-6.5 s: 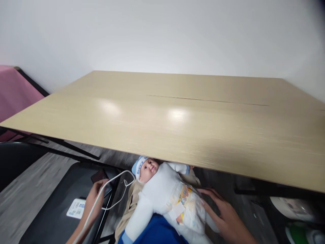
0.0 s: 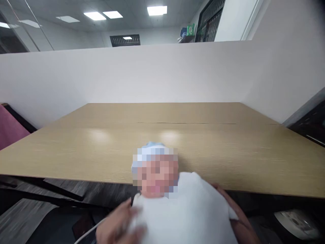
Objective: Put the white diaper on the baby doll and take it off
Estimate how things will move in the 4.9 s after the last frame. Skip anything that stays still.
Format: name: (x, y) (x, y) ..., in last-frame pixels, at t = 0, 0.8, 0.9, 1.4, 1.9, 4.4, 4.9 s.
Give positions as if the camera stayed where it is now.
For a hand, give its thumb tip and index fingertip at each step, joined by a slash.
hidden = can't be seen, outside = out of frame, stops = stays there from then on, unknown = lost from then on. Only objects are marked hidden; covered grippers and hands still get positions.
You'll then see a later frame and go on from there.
baby doll in white outfit: (180, 216) (183, 181) (182, 174) (176, 139) (171, 121) stops
left hand: outside/(156, 214) (149, 170)/(149, 159) (153, 163)/(146, 156) (156, 132)/(149, 130) (152, 119)/(148, 115) unknown
right hand: (210, 206)/(197, 185) (209, 168)/(209, 165) (207, 163)/(208, 161) (193, 133)/(196, 132) (185, 119)/(188, 116) unknown

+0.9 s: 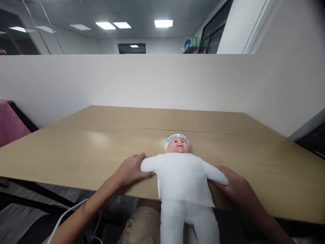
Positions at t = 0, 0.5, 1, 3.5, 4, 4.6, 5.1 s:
baby doll in white outfit: (184, 188) (178, 148) (173, 128) stops
left hand: (153, 173)/(147, 165) (158, 139)/(150, 137) (155, 125)/(151, 120) unknown
right hand: (211, 176)/(212, 174) (196, 142)/(199, 142) (188, 127)/(191, 124) unknown

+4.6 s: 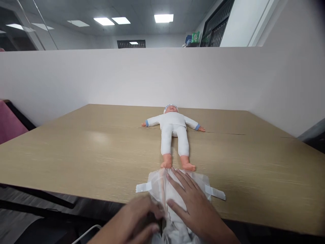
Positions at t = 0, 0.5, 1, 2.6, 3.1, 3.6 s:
baby doll in white outfit: (174, 127) (174, 127) (172, 126) (171, 114) (172, 122) (171, 124)
white diaper: (174, 203) (176, 204) (176, 192) (175, 145) stops
left hand: (155, 209)/(160, 207) (162, 159)/(187, 152) (180, 159)/(187, 156) (182, 117)/(184, 109) (171, 143)/(178, 130) (148, 152)/(167, 147)
right hand: (170, 202)/(167, 176) (170, 200)/(166, 177) (169, 200)/(167, 175) (181, 132)/(179, 131) (189, 139)/(183, 132) (195, 150)/(185, 150)

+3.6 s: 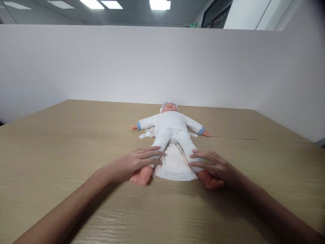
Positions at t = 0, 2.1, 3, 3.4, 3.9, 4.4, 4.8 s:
baby doll in white outfit: (172, 131) (171, 142) stops
white diaper: (174, 161) (170, 149) (170, 156) (171, 156) (171, 157) (170, 156) (171, 152)
left hand: (139, 171)/(166, 166) (159, 130)/(158, 136) (193, 145)/(187, 139) (192, 149)/(186, 139) (192, 150)/(186, 139) (188, 152)/(186, 134) (160, 139)/(162, 132)

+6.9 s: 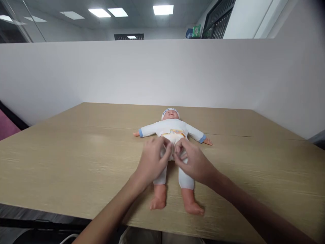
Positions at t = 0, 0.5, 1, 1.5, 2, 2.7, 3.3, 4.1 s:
left hand: (169, 144)/(169, 148) (174, 159)/(164, 160) (171, 156)/(167, 158) (169, 155)/(161, 149) (169, 155)/(165, 154) (167, 149)/(162, 154) (152, 145)/(151, 138) (153, 130)/(148, 129)
right hand: (176, 153)/(179, 154) (178, 159)/(182, 163) (177, 163)/(177, 161) (178, 155)/(184, 152) (178, 155)/(180, 160) (180, 153)/(182, 156) (197, 147)/(196, 141) (190, 132)/(192, 133)

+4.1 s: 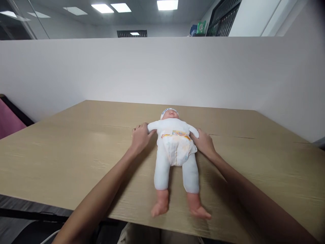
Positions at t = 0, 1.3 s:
baby doll in white outfit: (174, 137) outside
white diaper: (177, 148) outside
left hand: (154, 130)/(149, 129) outside
right hand: (191, 133)/(193, 134) outside

